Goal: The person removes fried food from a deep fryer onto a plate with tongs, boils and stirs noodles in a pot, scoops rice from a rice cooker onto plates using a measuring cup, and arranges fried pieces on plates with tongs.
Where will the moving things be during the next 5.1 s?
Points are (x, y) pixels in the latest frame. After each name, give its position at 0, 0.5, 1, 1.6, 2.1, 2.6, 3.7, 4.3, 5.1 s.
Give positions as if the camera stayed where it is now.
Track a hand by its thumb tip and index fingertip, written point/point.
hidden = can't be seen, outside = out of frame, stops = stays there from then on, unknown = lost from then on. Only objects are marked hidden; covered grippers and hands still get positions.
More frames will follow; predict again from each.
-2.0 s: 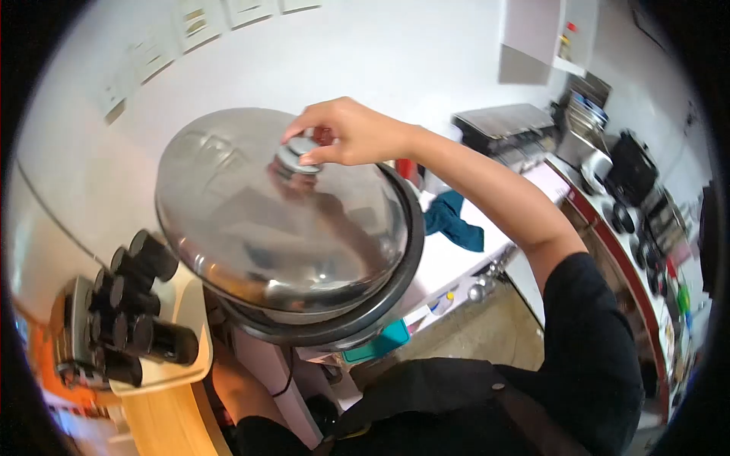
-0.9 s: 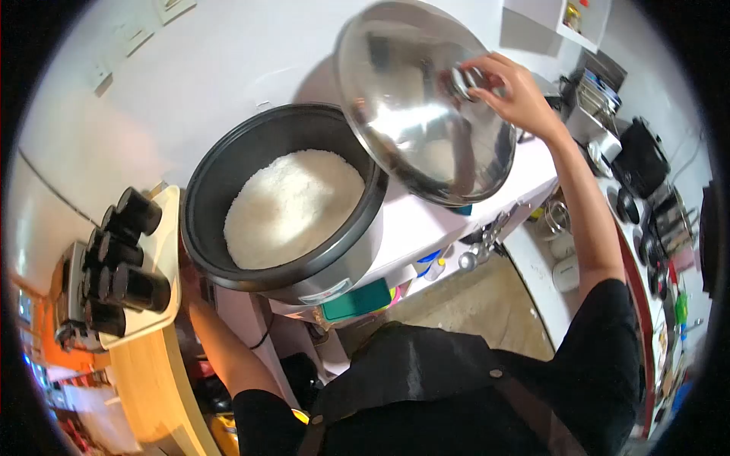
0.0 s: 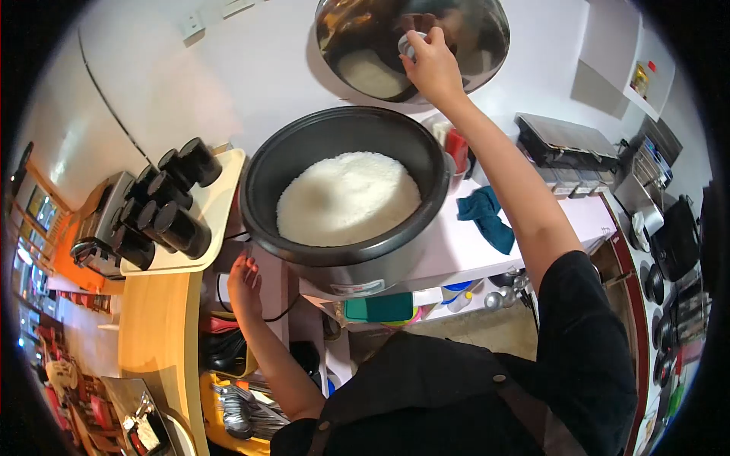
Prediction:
round steel lid: (412, 40) (376, 42) (272, 36) (178, 107) (181, 114) stops
cream tray of black cups: (182, 212) (182, 212) (178, 222) (171, 264) (168, 249) (174, 244) (165, 247) stops
left hand: (240, 258)/(244, 253) (248, 253)/(250, 244) (215, 266)/(211, 252) (218, 327)/(211, 307) (215, 303)/(209, 282) (215, 287)/(207, 274) (359, 412)/(344, 408) outside outside
right hand: (405, 57)/(409, 39) (372, 55)/(378, 39) (272, 46)/(267, 22) (168, 123)/(162, 108) (159, 132)/(157, 118) (175, 99)/(172, 74) (516, 310)/(477, 303) outside unknown

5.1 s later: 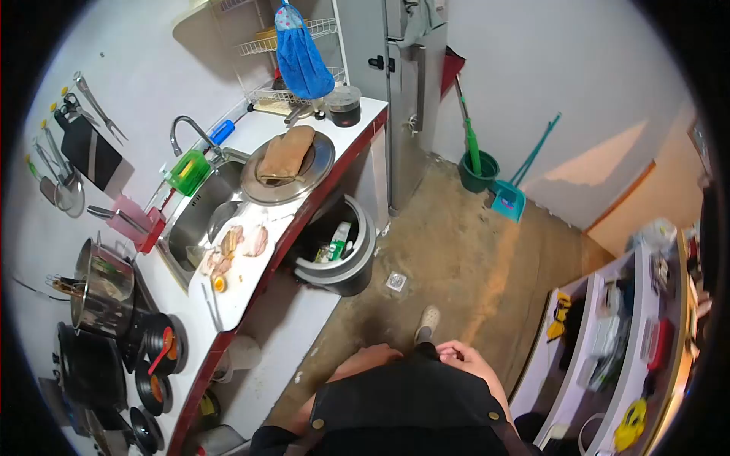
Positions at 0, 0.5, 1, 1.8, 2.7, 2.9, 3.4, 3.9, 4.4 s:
white rice paddle: hidden hidden hidden (231, 75) (444, 277) (471, 386) outside hidden hidden
red measuring cup: hidden hidden (286, 69) (298, 59) (427, 258) (423, 343) outside hidden hidden
left hand: (394, 362)/(399, 355) (300, 127)/(299, 130) (259, 83)/(252, 83) (218, 75)/(217, 79) (469, 269)/(457, 274) (489, 366)/(482, 380) outside unknown
right hand: (442, 356)/(439, 349) (480, 177)/(475, 175) (341, 70)/(337, 63) (299, 62)/(300, 63) (434, 246)/(436, 239) (427, 339)/(428, 326) outside unknown

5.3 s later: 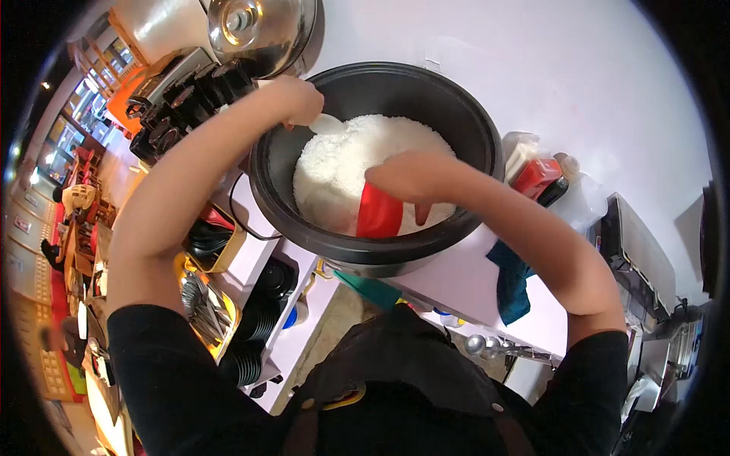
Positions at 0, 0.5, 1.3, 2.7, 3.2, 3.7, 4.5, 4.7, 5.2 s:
white rice paddle: (324, 123) hidden hidden (388, 157) (367, 147) (373, 113) (398, 120) (393, 112) (349, 113)
red measuring cup: (380, 210) (364, 210) (372, 214) (396, 167) (392, 151) (393, 112) (405, 121) (411, 119) (439, 77)
molded mound of white rice: hidden hidden hidden hidden hidden (380, 104) (405, 110) (407, 108) (450, 66)
left hand: (296, 119)/(298, 120) (287, 167)/(286, 167) (284, 177)/(275, 176) (372, 168)/(374, 169) (336, 144)/(348, 151) (355, 135)/(362, 133) (363, 154)/(370, 137) (357, 141)/(359, 128) (331, 137)/(337, 147)
right hand: (379, 176)/(387, 183) (358, 172)/(365, 183) (365, 186)/(371, 201) (425, 160)/(426, 161) (413, 132)/(417, 142) (425, 93)/(430, 126) (467, 85)/(473, 115) (470, 89)/(471, 116) (508, 100)/(497, 113)

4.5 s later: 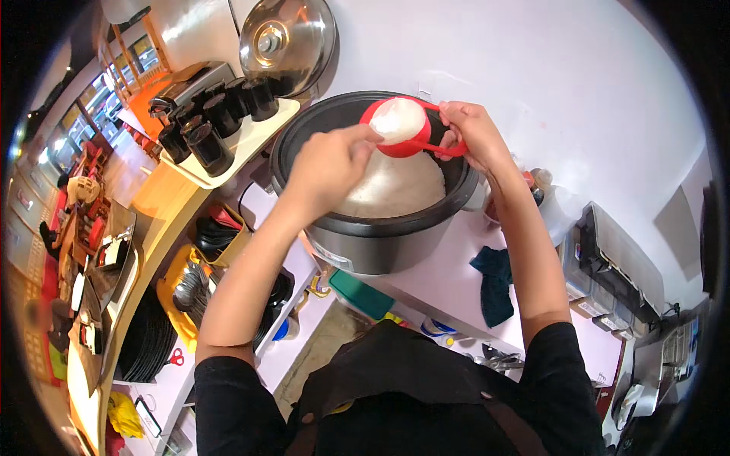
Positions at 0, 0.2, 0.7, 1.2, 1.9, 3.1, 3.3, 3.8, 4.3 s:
white rice paddle: (391, 123) (388, 119) (357, 118) (339, 189) (297, 187) (162, 406) (159, 398) (163, 392) (163, 387)
red measuring cup: (397, 128) (402, 127) (424, 98) (425, 105) (409, 114) (86, 291) stops
molded mound of white rice: (397, 119) (398, 118) (429, 89) (430, 96) (416, 108) hidden hidden hidden (113, 277)
left hand: (365, 145)/(371, 135) (362, 136)/(364, 129) (344, 133)/(347, 142) (322, 194)/(322, 192) (297, 219)/(296, 205) (167, 428)/(169, 419) (162, 420)/(164, 411) (165, 414)/(167, 405) (165, 409)/(167, 400)
right hand: (442, 101)/(447, 124) (445, 105)/(445, 126) (476, 115)/(467, 124) (478, 119)/(471, 130) (477, 119)/(463, 138) (96, 300)/(98, 293) (97, 297)/(99, 290) (100, 294)/(100, 287) (96, 291)/(96, 285)

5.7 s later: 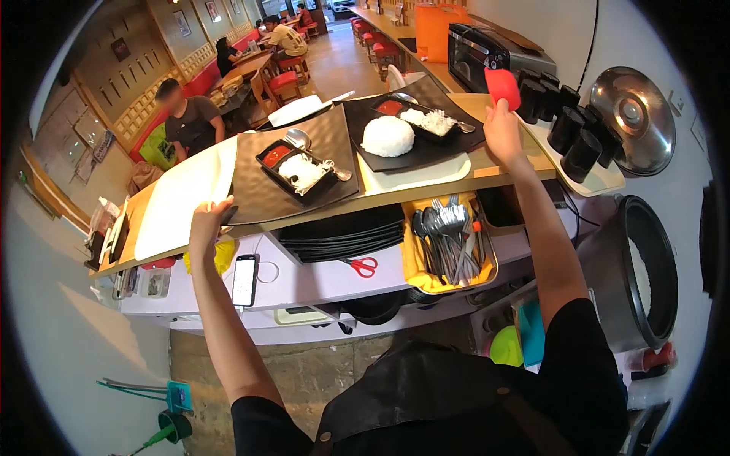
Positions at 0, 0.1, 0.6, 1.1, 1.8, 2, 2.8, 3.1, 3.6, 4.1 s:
white rice paddle: (221, 182) (223, 180) (194, 168) (190, 132) (282, 132) (292, 125) (301, 124) (401, 96) (656, 246) hidden
red measuring cup: (502, 89) (488, 96) (482, 119) (501, 84) (455, 83) (459, 81) (461, 73) (609, 137) (664, 311) (646, 307)
black divided dish with slaw and sauce: (297, 170) (296, 169) (289, 163) (289, 163) (293, 162) (295, 159) (302, 152) (325, 153) (382, 158) (382, 158)
left hand: (232, 199)/(219, 214) (231, 200)/(217, 211) (224, 195)/(209, 199) (205, 160)/(192, 183) (275, 181)/(266, 183) (285, 174)/(278, 174) (292, 171)/(284, 172) (366, 133)/(373, 146) (650, 232)/(651, 231) (634, 232)/(630, 228)
right hand: (487, 107)/(497, 109) (482, 113)/(492, 114) (479, 137)/(488, 136) (483, 118)/(500, 116) (443, 151)/(461, 114) (443, 146)/(464, 112) (452, 122)/(472, 99) (615, 172)/(613, 173) (675, 305)/(673, 308) (657, 298)/(644, 299)

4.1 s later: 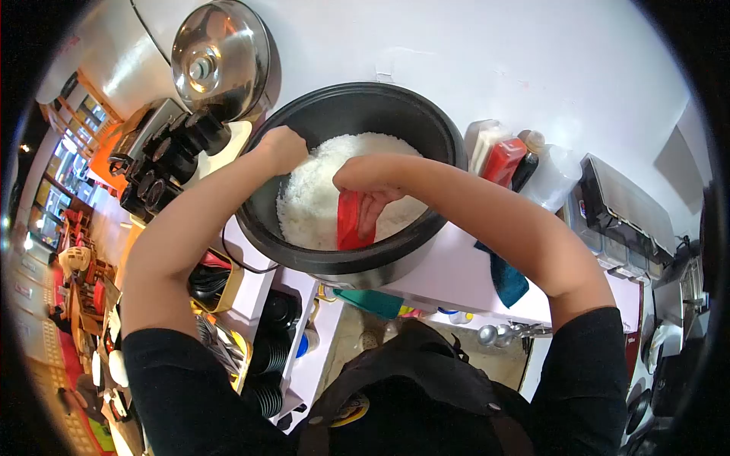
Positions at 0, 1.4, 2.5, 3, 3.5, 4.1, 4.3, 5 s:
white rice paddle: hidden (298, 165) (310, 152) (303, 147) (315, 146) (332, 145) (335, 136) (339, 158)
red measuring cup: (355, 219) (352, 184) (328, 164) (346, 216) (343, 226) (357, 167) (366, 161) (372, 164)
left hand: (285, 159)/(282, 160) (269, 179)/(277, 171) (266, 183)/(280, 152) (283, 148)/(296, 144) (270, 213)/(267, 212) (312, 154)/(315, 150) (314, 139)/(319, 133) (310, 158)/(301, 167)
right hand: (349, 197)/(351, 208) (378, 146)/(373, 157) (369, 136)/(359, 148) (362, 179)/(360, 188) (346, 218)/(350, 213) (373, 144)/(367, 156) (388, 141)/(380, 147) (380, 151)/(385, 153)

